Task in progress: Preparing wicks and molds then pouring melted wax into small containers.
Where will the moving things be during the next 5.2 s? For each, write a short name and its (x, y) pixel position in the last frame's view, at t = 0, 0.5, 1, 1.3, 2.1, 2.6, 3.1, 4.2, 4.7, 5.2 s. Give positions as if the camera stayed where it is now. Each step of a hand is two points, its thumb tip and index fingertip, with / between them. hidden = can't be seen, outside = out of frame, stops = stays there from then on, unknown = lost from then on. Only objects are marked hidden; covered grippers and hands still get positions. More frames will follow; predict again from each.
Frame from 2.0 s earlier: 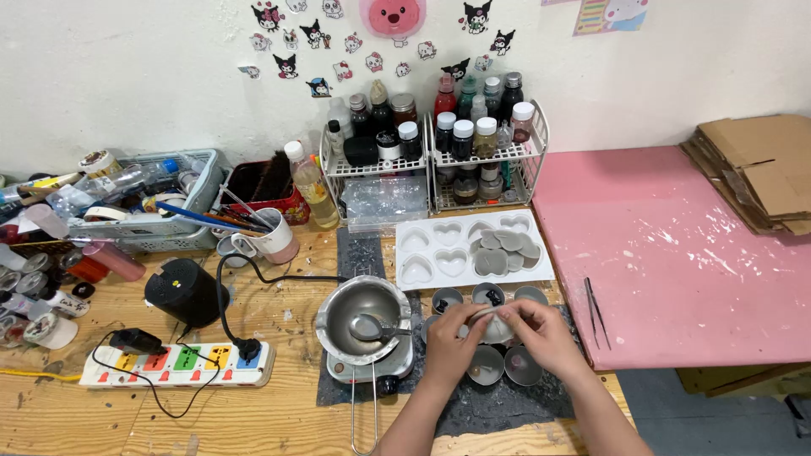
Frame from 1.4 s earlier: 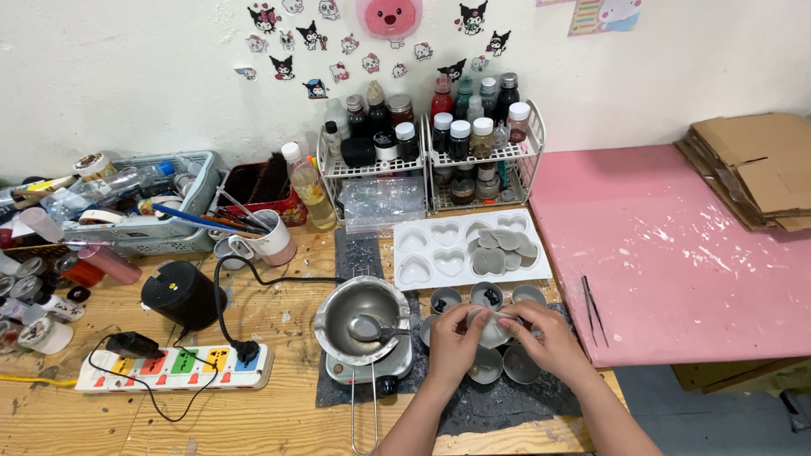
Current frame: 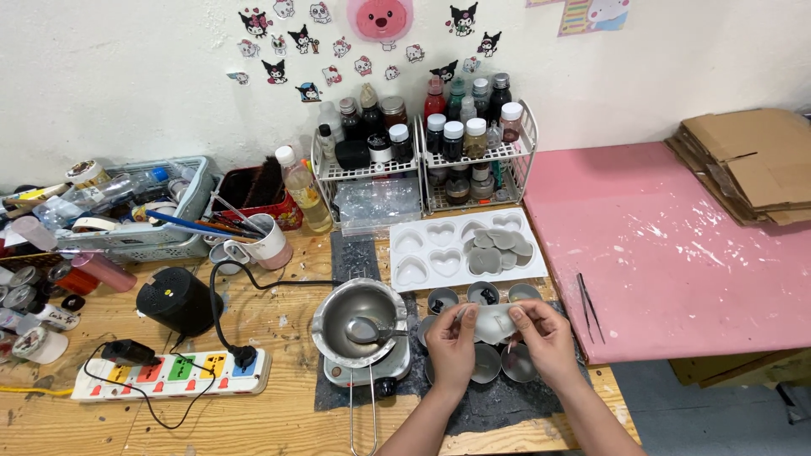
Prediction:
grey wax heart piece: (485, 323) (487, 322) (488, 316) (492, 318) (512, 314) (485, 305) (476, 310) (481, 322) (466, 319) (467, 323)
grey wax heart piece: (501, 323) (505, 320) (513, 311) (516, 313) (553, 297) (541, 295) (532, 320) (508, 342) (514, 305) (516, 299)
left hand: (473, 310)/(476, 305) (473, 313)/(475, 306) (469, 312)/(472, 304) (474, 313)/(474, 304) (493, 321)/(489, 311) (490, 315)/(484, 297) (504, 320)/(500, 308) (500, 327)/(501, 316) (490, 318)/(487, 314) (487, 318)/(490, 315)
right hand: (514, 312)/(508, 309) (522, 307)/(513, 307) (535, 303)/(525, 302) (531, 306)/(522, 302) (577, 290)/(567, 291) (560, 294)/(553, 288) (519, 329)/(516, 313) (508, 332)/(497, 326) (502, 326)/(501, 313) (513, 315)/(503, 307)

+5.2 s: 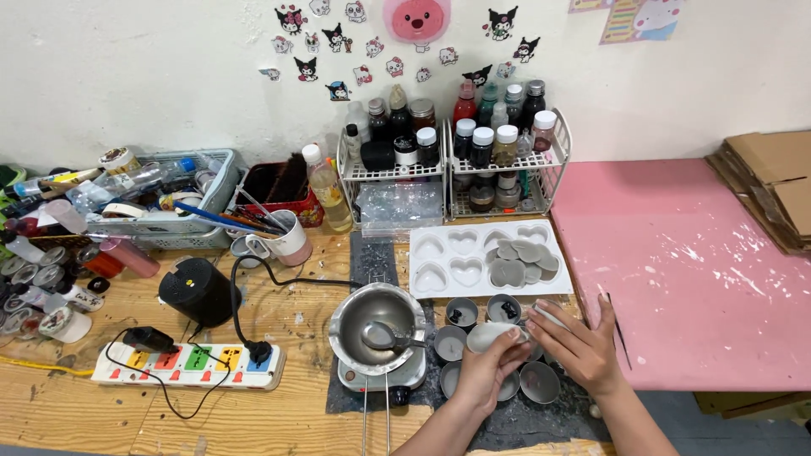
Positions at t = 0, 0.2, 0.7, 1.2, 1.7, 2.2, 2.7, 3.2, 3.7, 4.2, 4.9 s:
grey wax heart piece: (489, 336) (495, 337) (500, 338) (498, 338) (500, 350) (503, 341) (389, 325) hidden hidden hidden (366, 322)
grey wax heart piece: (545, 317) (550, 313) (554, 306) (553, 310) (568, 316) (576, 318) (559, 321) (559, 320) (556, 321) (555, 320) hidden
left hand: (511, 333)/(514, 330) (514, 333)/(519, 331) (515, 335)/(521, 331) (517, 336)/(522, 333) (530, 355)/(534, 353) (526, 341)/(538, 339) (417, 343)/(396, 324) (379, 315)/(373, 301) (427, 346)/(421, 335) (411, 345)/(402, 341) (430, 404)/(445, 394)
right hand: (541, 333)/(530, 324) (542, 327)/(530, 320) (539, 318)/(535, 310) (541, 315)/(540, 307) (561, 308)/(560, 300) (569, 318)/(568, 309) (557, 329)/(556, 321) (556, 330)/(556, 320) (553, 329)/(551, 321) (552, 326)/(550, 318) (415, 328)/(412, 323)

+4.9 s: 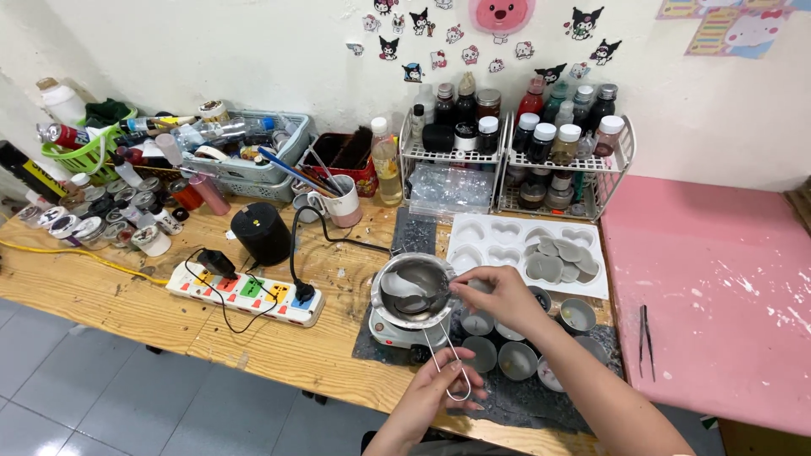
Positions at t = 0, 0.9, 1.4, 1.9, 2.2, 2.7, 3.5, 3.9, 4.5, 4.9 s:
grey wax heart piece: hidden hidden hidden hidden hidden hidden hidden (661, 399) (581, 317) (569, 307)
metal spoon: (428, 300) (428, 283) (410, 290) (412, 289) (422, 285) (494, 281) (650, 316) (631, 305) stops
left hand: (457, 361)/(472, 358) (415, 359)/(429, 372) (405, 357)/(421, 372) (397, 356)/(416, 369) (386, 351)/(410, 364) (371, 352)/(397, 362) (385, 364)/(398, 366) (396, 350)/(375, 320) (574, 322)/(572, 309) (559, 311)/(559, 298)
right hand: (456, 291)/(453, 287) (455, 253)/(446, 260) (411, 260)/(409, 271) (412, 262)/(411, 274) (432, 255)/(427, 263) (547, 287)/(537, 288) (647, 369)/(646, 354) (667, 371)/(659, 358) (597, 303)/(592, 295) (584, 314)/(584, 305)

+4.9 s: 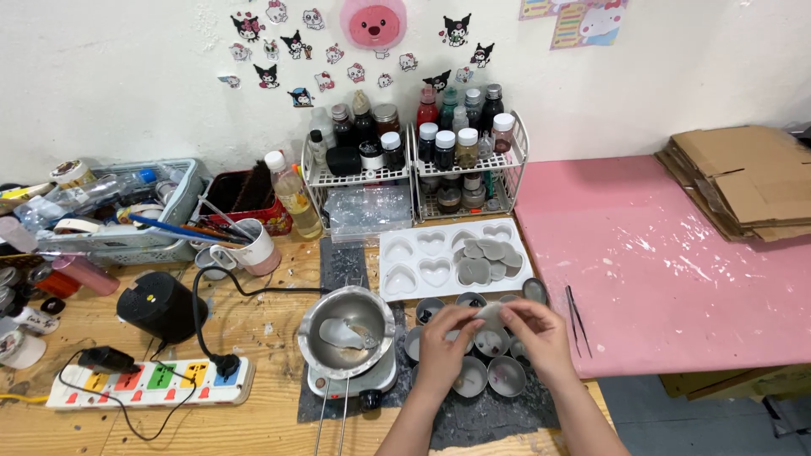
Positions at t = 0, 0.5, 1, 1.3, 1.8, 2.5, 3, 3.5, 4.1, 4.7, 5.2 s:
grey wax heart piece: (490, 315) (485, 322) (484, 314) (499, 330) (493, 329) (489, 332) (490, 343) (490, 344) (485, 341) (479, 339) (478, 339)
left hand: (481, 325)/(478, 311) (466, 319)/(472, 307) (471, 324)/(476, 319) (478, 333)/(483, 319) (472, 324)/(478, 311) (481, 327)/(478, 334) (486, 331)/(483, 337) (484, 328)/(483, 339) (471, 322)/(478, 337) (467, 321)/(475, 332) (463, 319)/(473, 330)
right hand: (507, 317)/(505, 307) (493, 337)/(496, 331) (477, 354)/(483, 327) (501, 337)/(503, 317) (504, 337)/(508, 333) (482, 341)/(501, 331) (496, 331)/(498, 337) (501, 329)/(497, 335) (498, 326)/(497, 334) (500, 328)/(501, 320) (521, 312)/(512, 310)

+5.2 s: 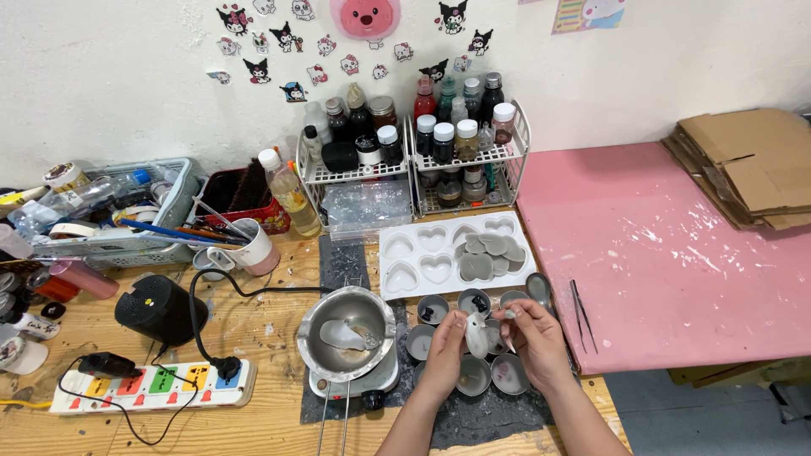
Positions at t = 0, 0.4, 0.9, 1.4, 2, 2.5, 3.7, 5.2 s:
grey wax heart piece: (476, 337) (454, 326) (407, 327) (360, 329) stops
candle wick with metal base: (504, 314) (503, 317) (499, 322) (504, 339) (494, 319) (491, 316) (580, 326) hidden
left hand: (460, 318)/(470, 329) (448, 320)/(449, 327) (400, 325)/(389, 313) (503, 336)/(494, 325) (488, 326)/(485, 311) (478, 320)/(480, 310) (493, 353)/(492, 339) (501, 342)/(501, 326)
right hand: (520, 309)/(509, 307) (514, 307)/(506, 306) (507, 310)/(501, 305) (504, 320)/(503, 314) (499, 320)/(496, 311) (499, 318)/(497, 312) (586, 332)/(587, 323) (529, 345)/(533, 337)

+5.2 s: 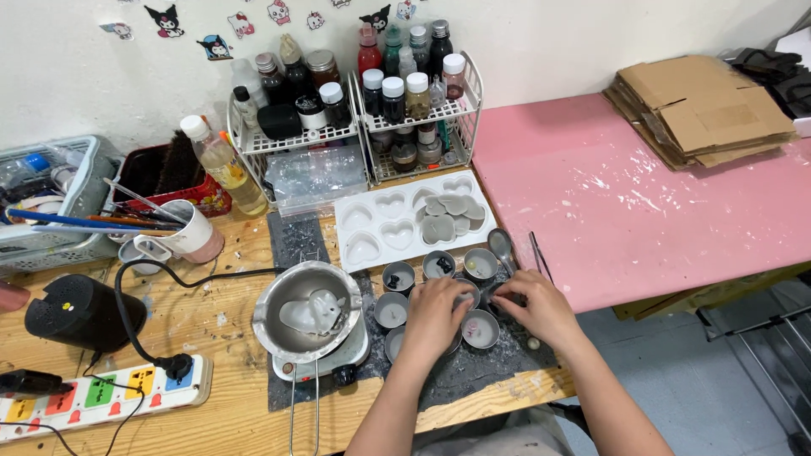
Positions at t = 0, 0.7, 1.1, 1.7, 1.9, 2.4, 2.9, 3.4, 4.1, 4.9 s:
small black decorative charm: hidden hidden hidden hidden hidden hidden (500, 300) (522, 343) stops
left hand: (472, 304)/(470, 288) (493, 322)/(487, 287) (494, 322)/(486, 298) (495, 324)/(482, 292) (495, 323)/(485, 296) (497, 325)/(485, 293) (495, 323)/(481, 297) (485, 312)/(481, 293) (462, 307)/(464, 292) (481, 306)/(467, 276)
right hand: (498, 303)/(501, 295) (497, 315)/(498, 303) (504, 319)/(493, 308) (504, 323)/(495, 309) (505, 322)/(500, 310) (511, 314)/(498, 304) (505, 304)/(500, 292) (529, 346)/(525, 333) (505, 297)/(503, 283) (475, 272)/(472, 263)

